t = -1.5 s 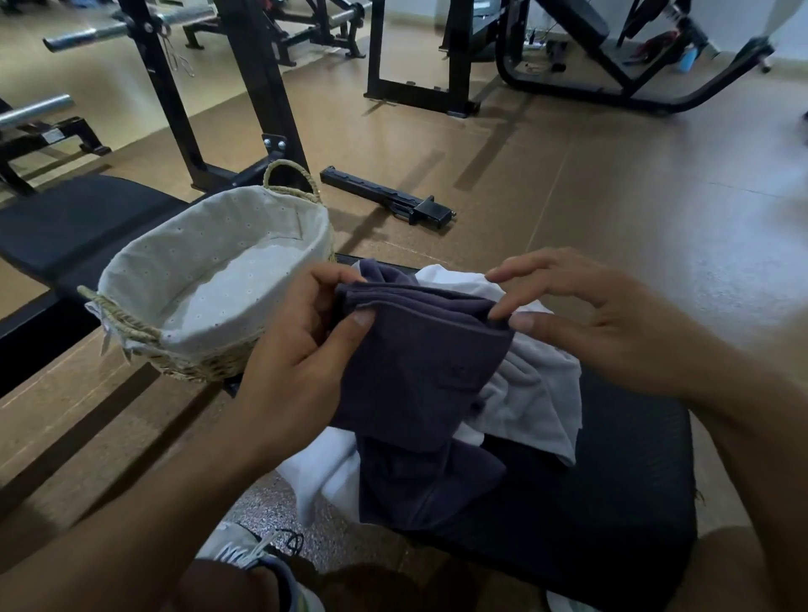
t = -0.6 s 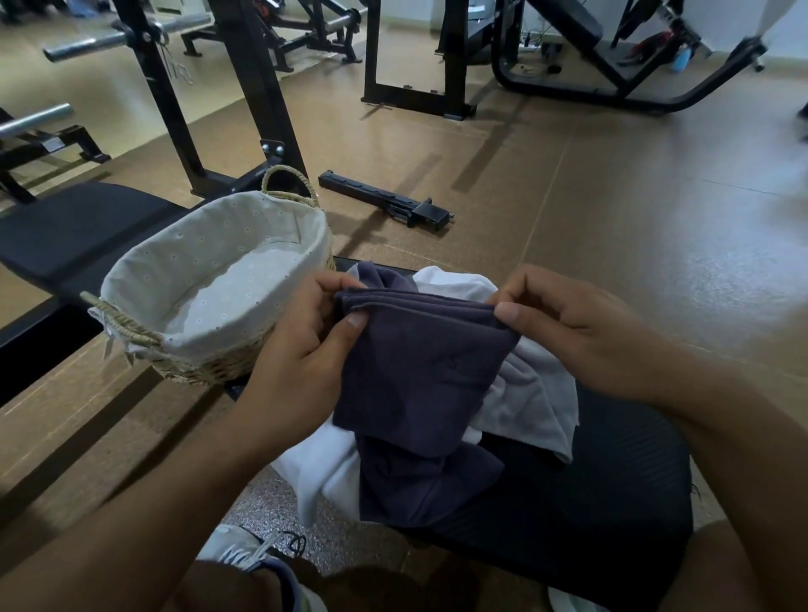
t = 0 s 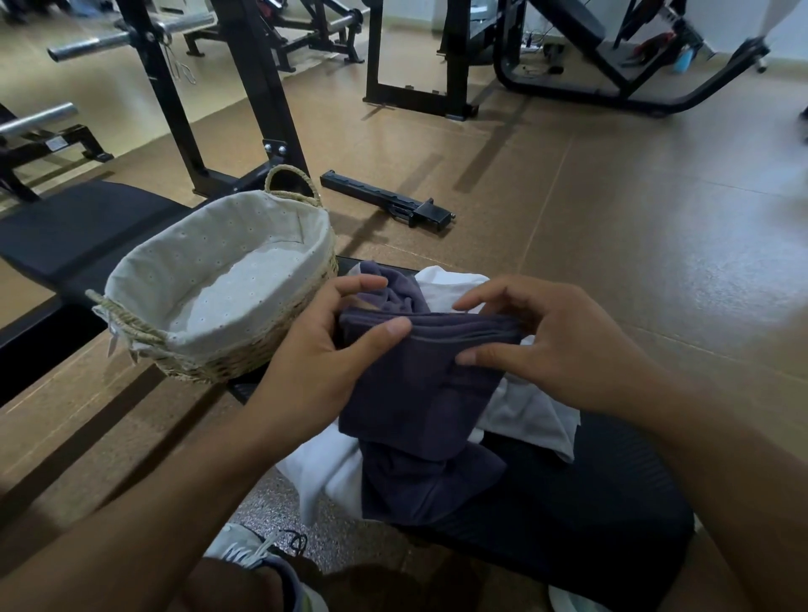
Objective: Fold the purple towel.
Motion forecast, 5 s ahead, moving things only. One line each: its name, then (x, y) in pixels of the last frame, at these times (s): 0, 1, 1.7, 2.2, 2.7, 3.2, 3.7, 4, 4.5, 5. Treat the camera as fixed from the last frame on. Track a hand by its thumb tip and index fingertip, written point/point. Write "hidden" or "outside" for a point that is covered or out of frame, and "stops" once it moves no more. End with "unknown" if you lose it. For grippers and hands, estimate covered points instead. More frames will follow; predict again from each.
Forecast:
purple towel: (420, 379) (429, 383) (435, 347) (423, 332) (427, 337) (435, 364) (428, 372) (429, 371) (438, 336) (407, 364)
left hand: (399, 320)/(391, 286) (426, 357)/(400, 286) (383, 324)/(373, 304) (362, 322)/(367, 306) (374, 340)/(373, 315) (367, 347)/(394, 355) (409, 392)/(400, 341) (415, 396)/(388, 369) (431, 379)/(413, 339) (413, 331)/(406, 320)
right hand: (461, 359)/(456, 311) (439, 355)/(443, 321) (481, 295)/(466, 288) (465, 342)/(459, 300) (470, 334)/(478, 319) (509, 332)/(483, 348) (449, 398)/(445, 325) (462, 403)/(473, 350) (471, 319)/(482, 250) (421, 369)/(423, 268)

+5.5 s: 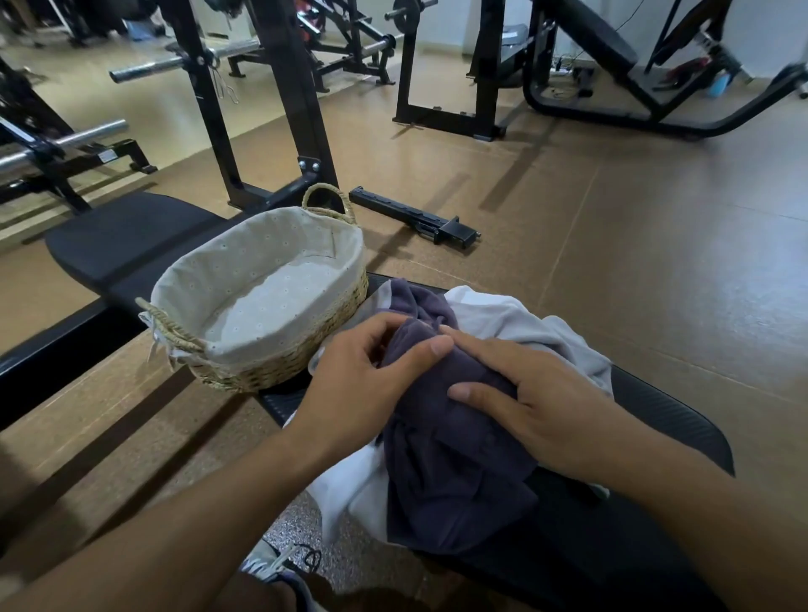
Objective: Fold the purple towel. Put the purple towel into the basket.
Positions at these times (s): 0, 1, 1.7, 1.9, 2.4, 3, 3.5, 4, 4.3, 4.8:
purple towel: (448, 391) (421, 380) (224, 272) (230, 307) (239, 318) (235, 319) (235, 318) (226, 316) stops
purple towel: (452, 492) (452, 492) (452, 492) (452, 492) (452, 492) (452, 492) (452, 492) (452, 492) (445, 429) (444, 430)
left hand: (451, 343)/(439, 333) (355, 290)/(372, 293) (132, 277)/(155, 279) (132, 276)/(149, 271) (153, 288)/(167, 286) (161, 288)/(169, 286) (163, 289)/(169, 283) (316, 316)/(318, 286) (379, 376)/(391, 338) (401, 384)/(419, 345)
right hand: (454, 386)/(437, 322) (430, 357)/(411, 325) (233, 248)/(225, 256) (234, 294)/(245, 298) (233, 294)/(245, 280) (236, 328)/(219, 316) (232, 297)/(223, 285) (414, 319)/(392, 300) (454, 372)/(442, 349) (462, 354)/(440, 342)

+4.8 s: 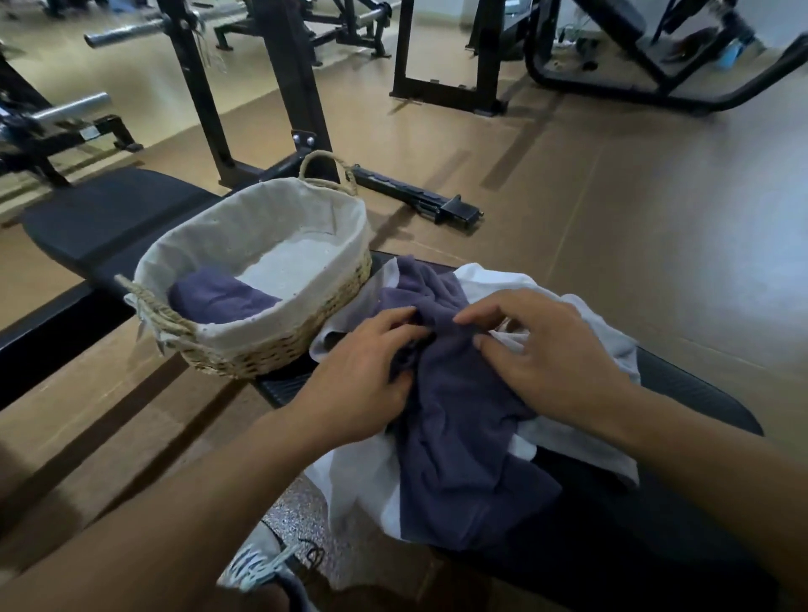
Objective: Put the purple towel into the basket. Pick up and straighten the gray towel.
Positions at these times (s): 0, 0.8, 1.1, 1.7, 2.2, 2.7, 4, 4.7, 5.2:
purple towel: (457, 416) (467, 412) (480, 415) (481, 433) (482, 448) (476, 426) (477, 450) (476, 408) (455, 424)
left hand: (412, 369)/(431, 326) (365, 298)/(376, 290) (367, 330)/(390, 329) (442, 348)/(428, 257) (439, 375)/(467, 334) (387, 338)/(358, 348) (454, 353)/(445, 354) (381, 295)/(361, 274) (428, 365)/(386, 352)
right hand: (480, 335)/(457, 322) (558, 375)/(512, 393) (519, 335)/(518, 321) (469, 368)/(468, 366) (474, 377)/(428, 369) (500, 360)/(491, 342) (476, 387)/(499, 370) (525, 299)/(560, 333) (512, 374)/(457, 359)

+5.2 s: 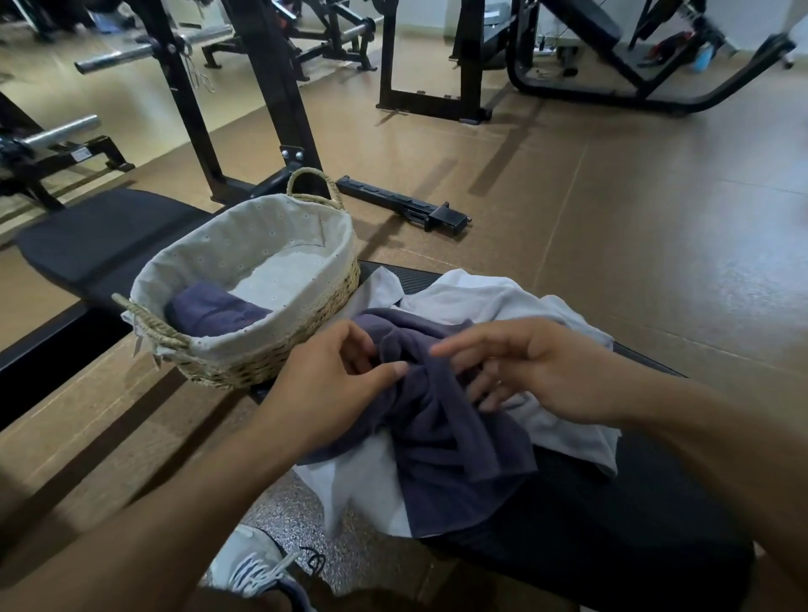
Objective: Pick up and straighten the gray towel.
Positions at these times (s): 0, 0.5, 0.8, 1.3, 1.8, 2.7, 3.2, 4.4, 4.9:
purple towel: (442, 423) (434, 432) (439, 428) (445, 421) (443, 422) (445, 422) (445, 427) (373, 401) (364, 418)
left hand: (412, 367)/(372, 357) (394, 352)/(389, 358) (399, 335)/(384, 358) (420, 354)/(411, 347) (431, 360)/(434, 354) (419, 349)/(438, 346) (445, 372)/(436, 355) (323, 296)/(328, 305) (284, 267)/(281, 270)
right hand: (492, 372)/(437, 360) (437, 407)/(453, 398) (467, 446)/(426, 407) (450, 346)/(459, 350) (449, 362)/(431, 337) (446, 351)/(442, 347) (445, 352)/(443, 354) (451, 423)/(430, 391) (431, 556)/(443, 472)

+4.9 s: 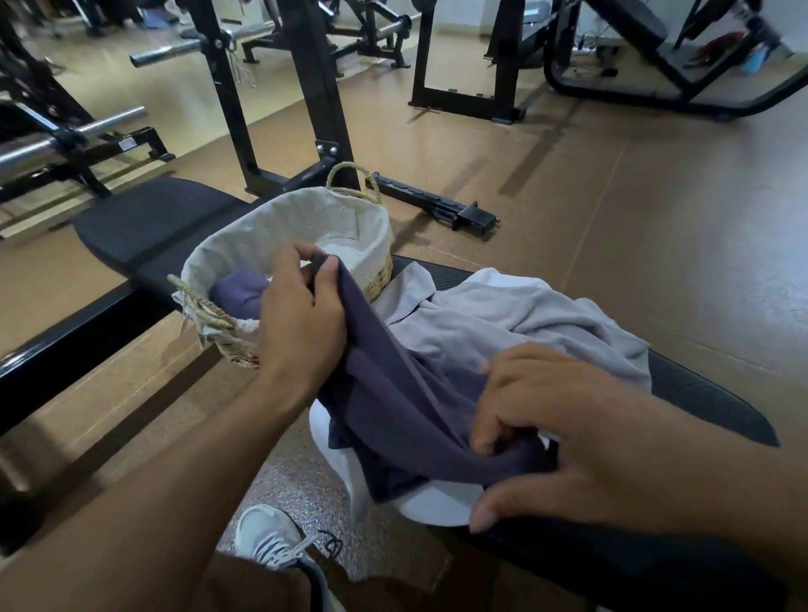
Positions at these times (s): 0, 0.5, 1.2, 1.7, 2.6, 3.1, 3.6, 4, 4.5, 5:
purple towel: (404, 404) (431, 375) (448, 380) (458, 355) (514, 472) (505, 438) (487, 428) (471, 444) (511, 463) (517, 469)
left hand: (329, 256)/(325, 259) (337, 254)/(335, 259) (325, 243)/(325, 248) (351, 256)/(345, 268) (260, 248)/(293, 265) (373, 264)/(363, 270) (383, 269)/(375, 281) (430, 321)/(426, 326) (499, 368)/(489, 367) (491, 375)/(496, 378)
right hand: (472, 536)/(483, 458) (560, 414)/(585, 390) (571, 360)/(589, 358) (621, 263)/(618, 291) outside (664, 316)/(684, 325) (588, 302)/(589, 302) (503, 380)/(493, 356) (498, 384)/(502, 367) (502, 391)/(504, 374)

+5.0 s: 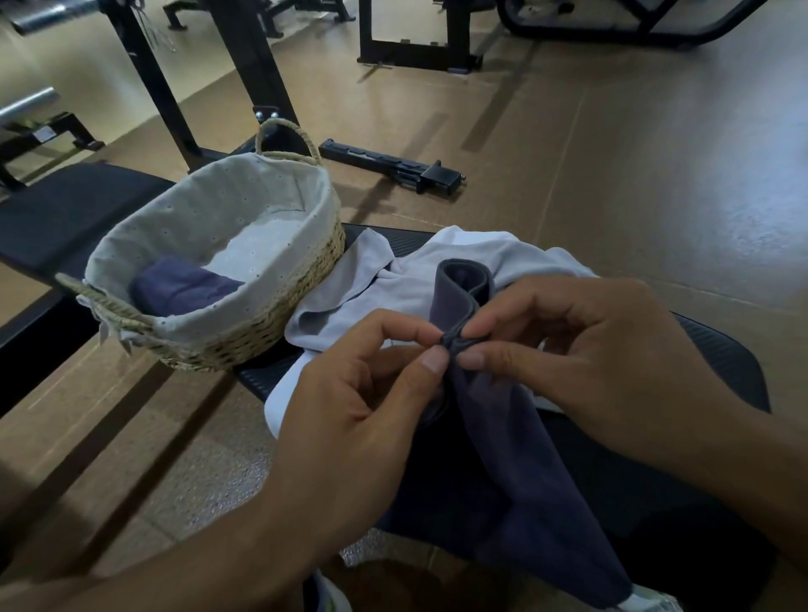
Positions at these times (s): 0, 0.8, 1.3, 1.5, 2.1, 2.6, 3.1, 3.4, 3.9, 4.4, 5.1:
purple towel: (486, 461) (489, 466) (483, 454) (464, 476) (439, 465) (619, 452) (598, 422) (557, 378) (538, 399) (536, 399) (524, 402)
left hand: (446, 350)/(452, 353) (483, 385)/(440, 360) (459, 371)/(426, 358) (437, 378)/(420, 351) (448, 309)/(410, 306) (427, 310)/(463, 351) (504, 426)/(475, 373) (511, 415)/(511, 391) (355, 334)/(333, 321) (409, 428)/(387, 405) (406, 381)/(376, 406)
right hand: (460, 368)/(462, 347) (467, 370)/(448, 350) (493, 366)/(467, 327) (504, 400)/(491, 329) (468, 414)/(473, 333) (518, 203)/(528, 253) (558, 246)/(571, 266) (621, 104)/(596, 151) (611, 264)/(636, 288) (612, 267)/(622, 280) (618, 276)/(627, 286)

